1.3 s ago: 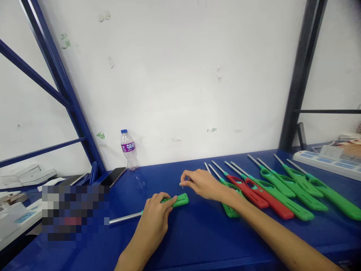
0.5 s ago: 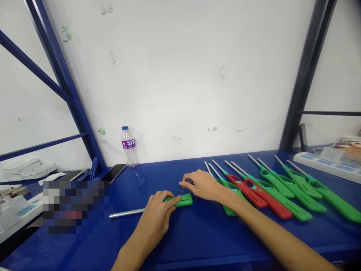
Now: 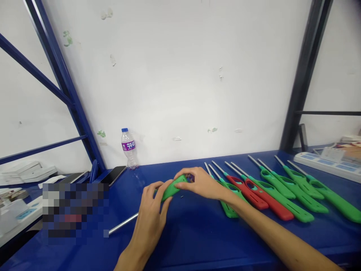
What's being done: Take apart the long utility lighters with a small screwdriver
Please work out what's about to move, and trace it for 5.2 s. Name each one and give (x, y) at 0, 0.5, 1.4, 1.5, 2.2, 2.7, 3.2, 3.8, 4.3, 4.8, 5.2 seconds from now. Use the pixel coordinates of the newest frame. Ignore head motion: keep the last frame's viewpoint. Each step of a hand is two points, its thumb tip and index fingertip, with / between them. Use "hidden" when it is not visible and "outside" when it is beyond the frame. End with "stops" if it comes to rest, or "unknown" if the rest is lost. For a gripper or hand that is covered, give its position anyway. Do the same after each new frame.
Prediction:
green utility lighter body: (172, 189) (178, 173) (184, 182) (184, 184) (190, 183) (184, 178) (181, 177) stops
left hand: (167, 196)/(171, 181) (163, 193)/(167, 188) (179, 209)/(175, 212) (180, 212)/(176, 218) (187, 209)/(181, 230) (175, 195)/(172, 218) (166, 193)/(163, 210) (163, 194)/(167, 205) (163, 194)/(167, 198) (164, 195)/(166, 203) (162, 192)/(162, 204)
right hand: (177, 185)/(175, 183) (186, 159)/(183, 155) (187, 158)/(186, 163) (185, 159)/(185, 167) (195, 150)/(182, 157) (189, 155)/(184, 161) (190, 166)/(183, 162) (189, 170)/(182, 164) stops

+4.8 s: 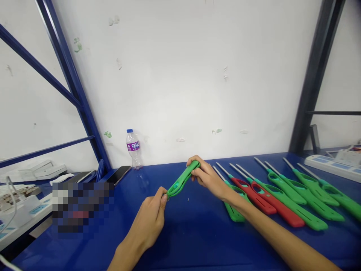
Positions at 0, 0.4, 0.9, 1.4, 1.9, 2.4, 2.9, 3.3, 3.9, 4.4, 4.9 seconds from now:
green utility lighter body: (183, 179) (182, 178) (180, 183) (180, 185) (178, 188) (178, 189) (180, 187) (179, 188) (178, 188) (178, 189) (176, 193)
green lighter casing half: hidden hidden (177, 174) (175, 171) (175, 177) (171, 185) stops
clear lighter fuel tank: hidden hidden hidden (188, 172) (186, 179) (186, 181) (186, 179) (186, 179) stops
teal lighter trigger: hidden hidden (176, 186) (177, 187) (175, 189) (174, 191) (175, 189) (174, 191) (172, 192) (169, 190) hidden
left hand: (167, 195)/(169, 203) (165, 193)/(165, 204) (162, 190)/(164, 200) (159, 189)/(160, 203) (158, 191)/(160, 204) (162, 193)/(162, 201) (164, 195)/(167, 201) (167, 194)/(170, 195) (165, 194)/(167, 197) (161, 190)/(162, 197) (159, 189)/(162, 189)
right hand: (192, 170)/(187, 167) (192, 171)/(187, 166) (192, 172)/(184, 165) (192, 172)/(187, 170) (192, 176)/(190, 180) (190, 179)/(185, 176) (193, 175)/(187, 175) (190, 176)/(184, 176) stops

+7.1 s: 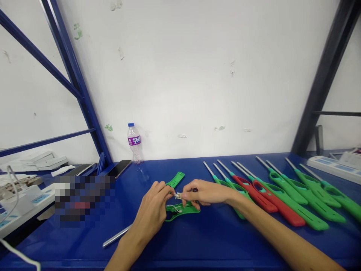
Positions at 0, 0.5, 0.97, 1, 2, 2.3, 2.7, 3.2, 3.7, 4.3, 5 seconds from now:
clear lighter fuel tank: (182, 196) (181, 192) (179, 192) (179, 192) (180, 191) (181, 191) (182, 191) (183, 187) stops
left hand: (168, 192)/(174, 199) (161, 189)/(171, 193) (168, 191)/(173, 195) (169, 191)/(173, 196) (172, 192)/(174, 199) (173, 193)/(175, 200) (173, 192)/(176, 197) (171, 191)/(173, 195) (172, 195)/(178, 194) (174, 206)/(177, 212) (177, 213)/(176, 215)
right hand: (178, 197)/(186, 208) (179, 195)/(186, 206) (178, 195)/(183, 201) (178, 195)/(183, 201) (178, 187)/(182, 198) (179, 187)/(184, 198) (181, 187)/(183, 198) (182, 185)/(185, 193) (187, 186)/(183, 183) (187, 223)/(182, 211) (184, 225)/(183, 216)

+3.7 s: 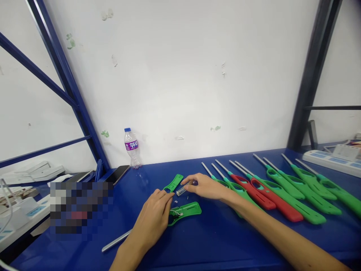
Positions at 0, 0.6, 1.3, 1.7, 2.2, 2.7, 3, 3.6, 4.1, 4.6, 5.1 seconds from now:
green utility lighter body: (182, 212) (180, 215) (179, 218) (180, 218) (177, 223) (175, 221) (174, 221) (178, 224) (177, 221) stops
metal lighter nozzle with wires: hidden (128, 236) (126, 236) (128, 233) (141, 220) (129, 214) (133, 194) (137, 199) (137, 201) stops
left hand: (170, 199)/(177, 197) (173, 210)/(176, 216) (177, 217)/(176, 218) (177, 213)/(174, 218) (163, 199)/(163, 208) (148, 214)/(151, 215) (148, 192)/(147, 189) (147, 194)/(150, 194) (149, 190)/(152, 192) stops
right hand: (186, 188)/(182, 186) (186, 227)/(182, 214) (183, 228)/(182, 219) (184, 231)/(182, 219) (184, 231)/(182, 219) (183, 231)/(181, 219) (185, 231)/(181, 216) (189, 241)/(188, 220) (186, 185)/(181, 192) (193, 179)/(190, 178) (191, 186)/(189, 187)

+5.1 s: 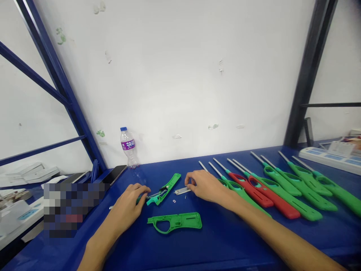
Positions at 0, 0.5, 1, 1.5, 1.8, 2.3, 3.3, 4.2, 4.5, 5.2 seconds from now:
green utility lighter body: (175, 222) (174, 221) (170, 192) (176, 176) (179, 171) (183, 167) (170, 185) (168, 186) (168, 190) (170, 189)
green lighter casing half: (168, 187) (168, 187) (168, 187) (168, 188) (165, 183) (153, 171) (165, 194) (159, 195) (159, 201) (163, 198)
metal lighter nozzle with wires: (132, 202) (130, 201) (124, 206) (95, 218) stops
left hand: (146, 193)/(151, 193) (142, 192)/(147, 193) (139, 194)/(144, 191) (159, 202)/(160, 201) (155, 193)/(156, 196) (136, 178)/(137, 178) (145, 176)/(144, 181) (142, 176)/(136, 186) (142, 176)/(137, 186) (143, 179)/(141, 183)
right hand: (189, 185)/(187, 187) (180, 238)/(181, 216) (173, 201)/(180, 199) (177, 182)/(178, 180) (179, 178)/(181, 179) (183, 172)/(181, 171) (176, 195)/(171, 199) (172, 180)/(174, 213) (171, 184)/(165, 216) (175, 179)/(188, 213)

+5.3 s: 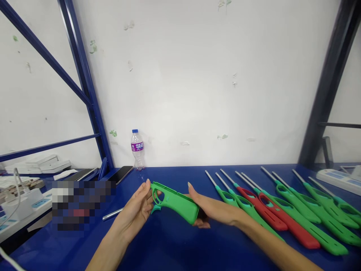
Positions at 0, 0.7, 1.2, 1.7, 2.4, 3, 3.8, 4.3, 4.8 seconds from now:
green utility lighter body: (176, 196) (175, 199) (174, 200) (169, 200) (165, 186) (169, 182) (173, 181) (181, 189) (182, 189)
green lighter casing half: (175, 205) (175, 209) (174, 211) (167, 214) (166, 194) (169, 188) (174, 186) (184, 191) (184, 192)
left hand: (152, 182)/(150, 186) (155, 180)/(157, 179) (150, 179)/(157, 181) (148, 181)/(148, 179) (141, 180)/(144, 176) (147, 183)/(147, 176) (152, 185)/(151, 176) (173, 205)/(174, 199) (177, 211)/(174, 208)
right hand: (186, 184)/(194, 221) (177, 214)/(191, 222) (178, 217)/(187, 224) (178, 245)/(166, 193) (181, 185)/(174, 183) (185, 182)/(179, 180) (188, 176)/(184, 171) (192, 170)/(187, 167) (190, 171)/(185, 169)

